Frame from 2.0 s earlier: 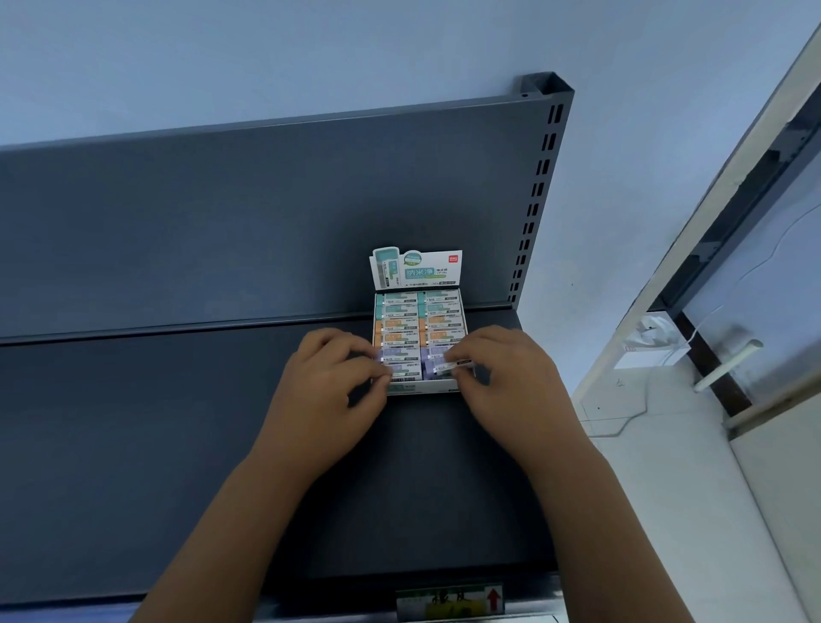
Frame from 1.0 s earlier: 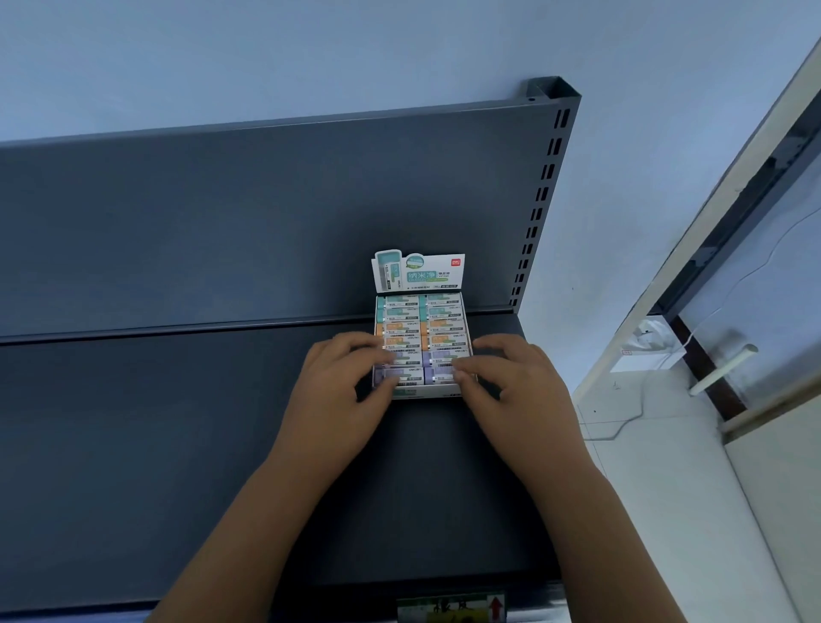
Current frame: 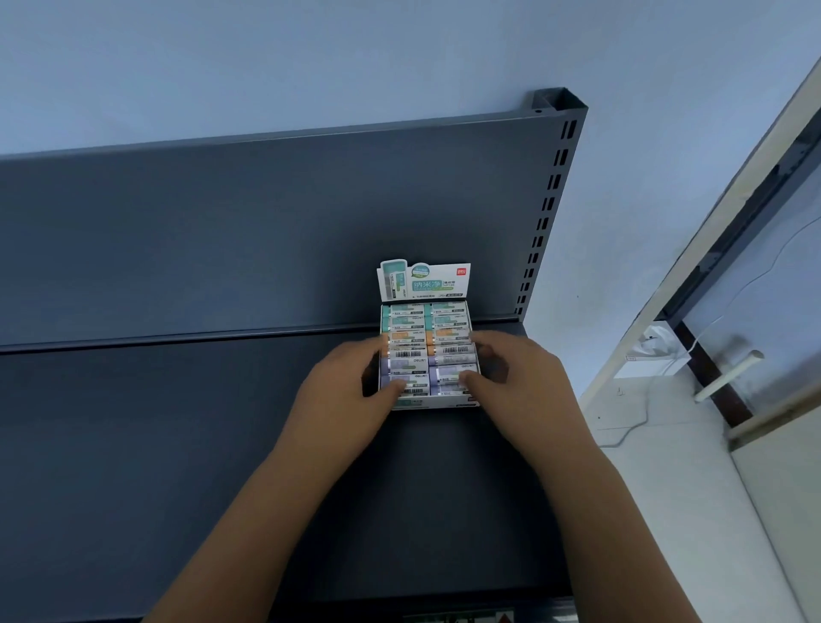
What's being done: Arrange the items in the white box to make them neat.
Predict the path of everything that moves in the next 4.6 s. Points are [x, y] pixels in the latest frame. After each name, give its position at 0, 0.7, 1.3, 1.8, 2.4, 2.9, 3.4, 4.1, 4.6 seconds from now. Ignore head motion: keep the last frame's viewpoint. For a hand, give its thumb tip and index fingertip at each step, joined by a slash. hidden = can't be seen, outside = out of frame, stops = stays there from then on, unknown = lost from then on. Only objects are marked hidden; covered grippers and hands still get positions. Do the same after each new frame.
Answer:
left hand: [401, 380]/[406, 336] [412, 408]/[404, 361] [445, 414]/[445, 367] [437, 403]/[444, 370] [433, 409]/[396, 313] [438, 404]/[410, 306] [389, 311]/[418, 312] [408, 343]/[393, 308] [405, 394]/[390, 335]
right hand: [466, 374]/[461, 334] [457, 397]/[462, 353] [463, 388]/[457, 349] [454, 391]/[456, 353] [433, 401]/[475, 310] [426, 397]/[450, 311] [440, 343]/[451, 298] [439, 355]/[442, 317] [459, 390]/[475, 334]

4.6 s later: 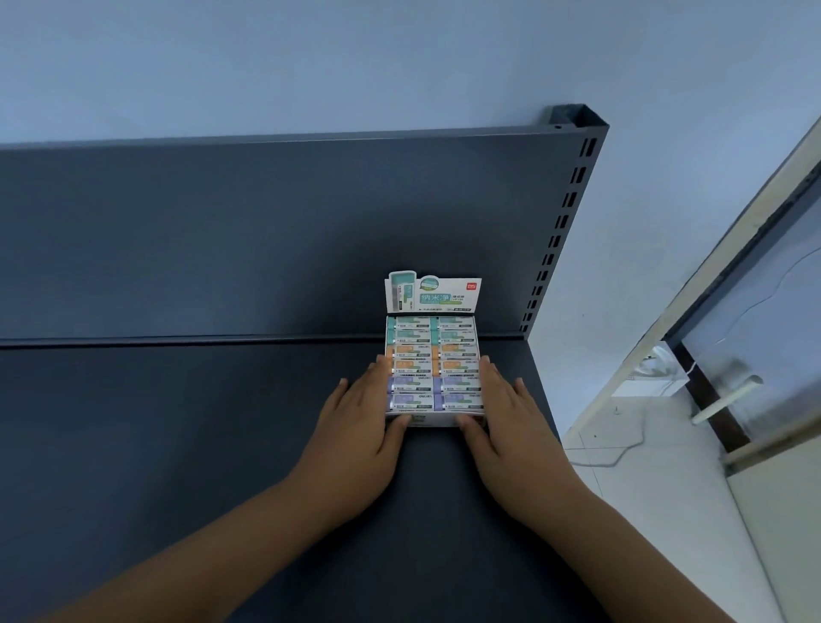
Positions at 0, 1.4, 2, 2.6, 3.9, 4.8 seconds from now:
left hand: [405, 412]/[392, 349] [450, 417]/[431, 336] [423, 408]/[414, 341] [442, 418]/[427, 333] [424, 416]/[407, 332] [406, 407]/[416, 368]
right hand: [461, 410]/[479, 352] [435, 420]/[470, 322] [431, 426]/[466, 320] [432, 420]/[465, 325] [441, 409]/[461, 333] [453, 403]/[451, 364]

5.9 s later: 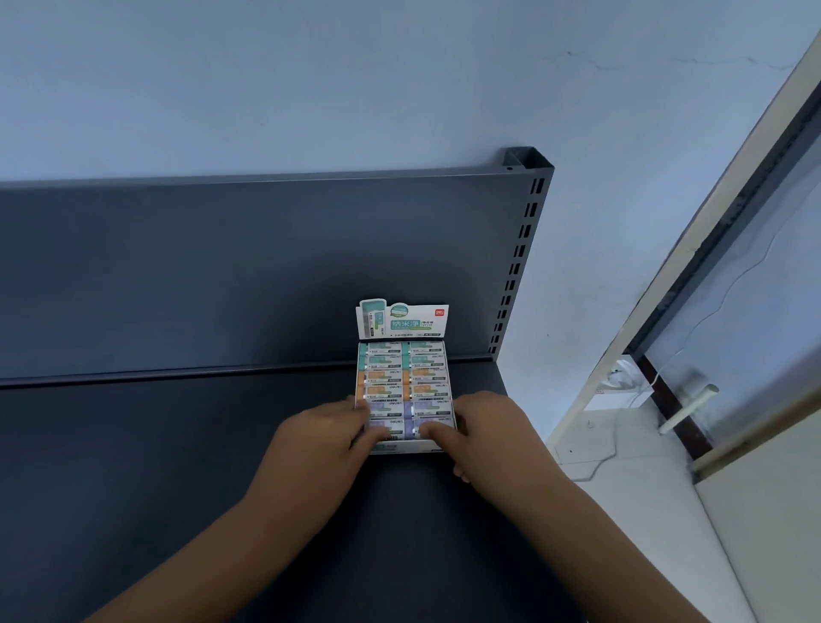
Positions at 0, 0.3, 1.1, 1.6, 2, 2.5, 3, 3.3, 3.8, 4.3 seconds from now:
left hand: [381, 432]/[372, 426] [367, 463]/[359, 453] [382, 416]/[371, 385] [392, 393]/[391, 352] [397, 395]/[394, 343] [393, 402]/[392, 349] [400, 407]/[388, 351] [402, 408]/[379, 350] [404, 457]/[363, 357] [406, 449]/[358, 350]
right hand: [419, 419]/[437, 423] [421, 426]/[452, 430] [430, 399]/[434, 365] [415, 392]/[423, 347] [408, 398]/[424, 342] [413, 400]/[422, 349] [416, 400]/[422, 351] [418, 404]/[422, 351] [405, 463]/[440, 349] [406, 448]/[437, 350]

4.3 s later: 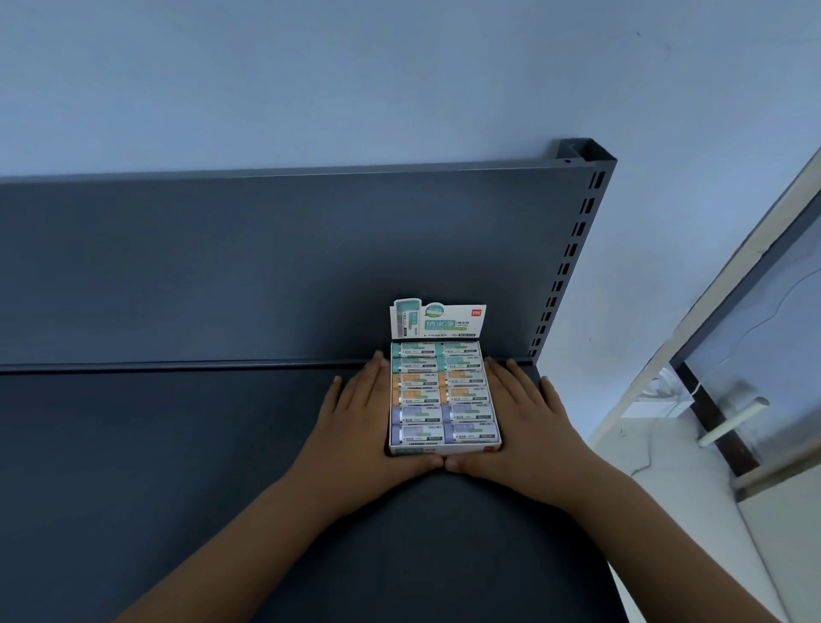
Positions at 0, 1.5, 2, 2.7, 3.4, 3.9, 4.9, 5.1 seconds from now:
left hand: [445, 455]/[396, 349] [420, 442]/[415, 378] [410, 452]/[423, 418] [426, 439]/[408, 367] [433, 441]/[409, 365] [455, 463]/[399, 347] [419, 366]/[412, 337] [418, 361]/[417, 336]
right hand: [444, 453]/[476, 352] [478, 444]/[470, 383] [493, 468]/[473, 428] [474, 440]/[486, 374] [468, 445]/[482, 374] [441, 452]/[470, 351] [458, 386]/[470, 345] [457, 381]/[459, 345]

